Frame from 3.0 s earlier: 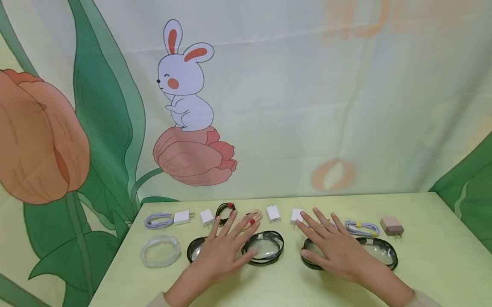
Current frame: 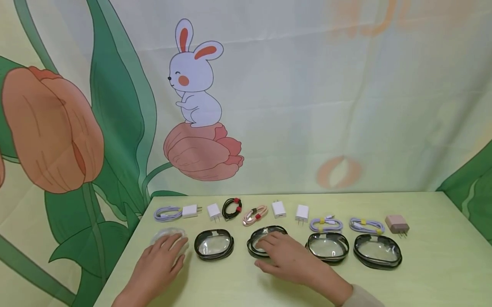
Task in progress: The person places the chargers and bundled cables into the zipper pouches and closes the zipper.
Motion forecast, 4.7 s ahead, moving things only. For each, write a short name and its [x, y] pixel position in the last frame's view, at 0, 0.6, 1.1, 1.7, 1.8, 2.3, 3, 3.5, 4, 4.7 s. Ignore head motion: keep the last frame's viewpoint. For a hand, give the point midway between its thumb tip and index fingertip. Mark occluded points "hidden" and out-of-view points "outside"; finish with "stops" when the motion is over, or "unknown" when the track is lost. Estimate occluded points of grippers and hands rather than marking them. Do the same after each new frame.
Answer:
clear zipper pouch with white trim: [168, 240] [168, 240] [168, 240] [168, 240] [168, 240] [169, 240] [168, 245] [167, 251] stops
left hand: [188, 237] [181, 237] [178, 231] [179, 232] [179, 231] [173, 230] [179, 231] [174, 241] [174, 242] [180, 242]
right hand: [250, 243] [239, 243] [231, 240] [225, 240] [225, 240] [224, 240] [220, 239] [211, 230] [202, 227] [195, 221]

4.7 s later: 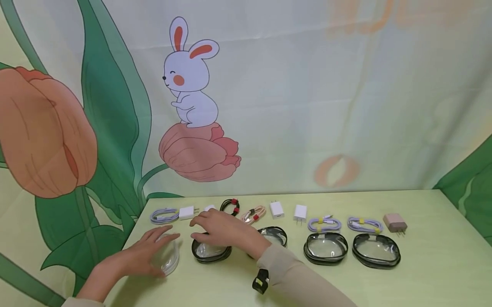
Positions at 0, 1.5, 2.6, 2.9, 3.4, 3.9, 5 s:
clear zipper pouch with white trim: [165, 258] [167, 257] [167, 258] [167, 258] [171, 253] [171, 253] [173, 245]
coiled lavender cable: [165, 216] [165, 216] [166, 213] [177, 205] [195, 205] [199, 211] [198, 222]
left hand: [177, 244] [177, 245] [177, 247] [175, 248] [181, 244] [183, 242] [180, 232]
right hand: [193, 223] [171, 207] [174, 206] [181, 201] [199, 199] [203, 205] [202, 216]

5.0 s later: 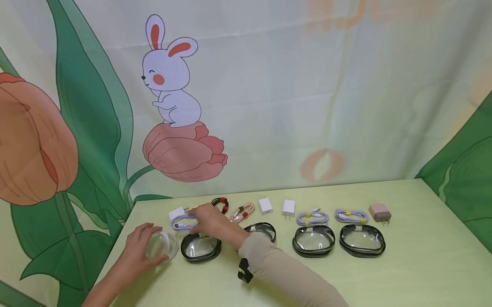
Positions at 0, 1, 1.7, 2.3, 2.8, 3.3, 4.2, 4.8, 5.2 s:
clear zipper pouch with white trim: [161, 246] [160, 244] [157, 247] [154, 248] [152, 247] [151, 246] [151, 246] [153, 246] [155, 247]
coiled lavender cable: [185, 223] [172, 234] [165, 237] [163, 238] [160, 243] [161, 247] [158, 248] [162, 249] [164, 246]
left hand: [169, 233] [169, 232] [166, 234] [162, 235] stops
right hand: [191, 216] [177, 227] [170, 234] [166, 228] [165, 234] [169, 238] [169, 238] [167, 239] [170, 222]

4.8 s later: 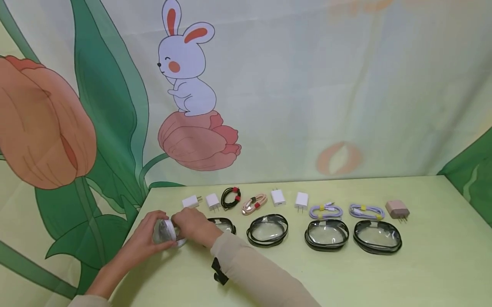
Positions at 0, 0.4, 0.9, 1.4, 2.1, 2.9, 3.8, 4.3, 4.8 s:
white USB wall charger: [190, 202] [190, 202] [190, 202] [190, 203] [190, 203] [189, 204] [189, 200] [188, 207] [189, 214]
right hand: [180, 226] [183, 210] [191, 199] [192, 195] [190, 197] [192, 197] [192, 193] [191, 199] [193, 206]

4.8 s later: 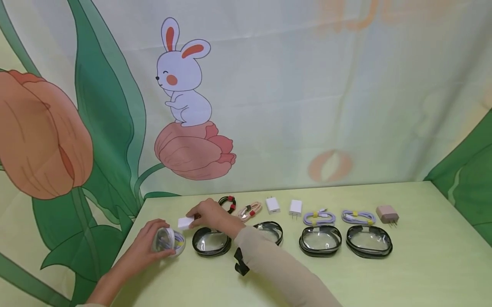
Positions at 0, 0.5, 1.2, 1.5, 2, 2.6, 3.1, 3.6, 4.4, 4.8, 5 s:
coiled lavender cable: [175, 241] [175, 243] hidden hidden hidden hidden [173, 245] [177, 240] [176, 241] [171, 249] [170, 250]
white USB wall charger: [185, 223] [180, 231] [173, 236] [172, 237] [169, 238] [169, 238] [168, 238] [175, 233] [174, 236] [166, 244] [165, 246]
left hand: [176, 231] [176, 231] [175, 230] [175, 230] [175, 229] [176, 227] [177, 232] [169, 237] [178, 233] [167, 241] [166, 242]
right hand: [189, 215] [184, 223] [178, 229] [177, 230] [177, 232] [179, 232] [189, 221] [191, 218] [190, 219] [185, 225] [183, 232]

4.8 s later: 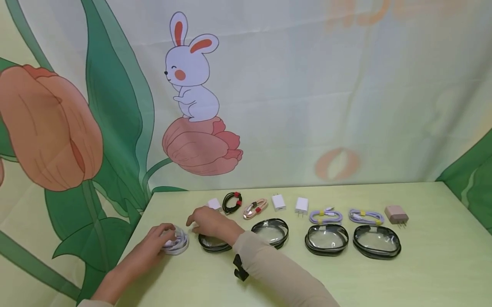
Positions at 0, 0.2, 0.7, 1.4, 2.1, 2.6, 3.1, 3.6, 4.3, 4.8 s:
right hand: [191, 220] [189, 227] [188, 228] [187, 227] [188, 226] [187, 225] [191, 227] [191, 231] [193, 225] [193, 227]

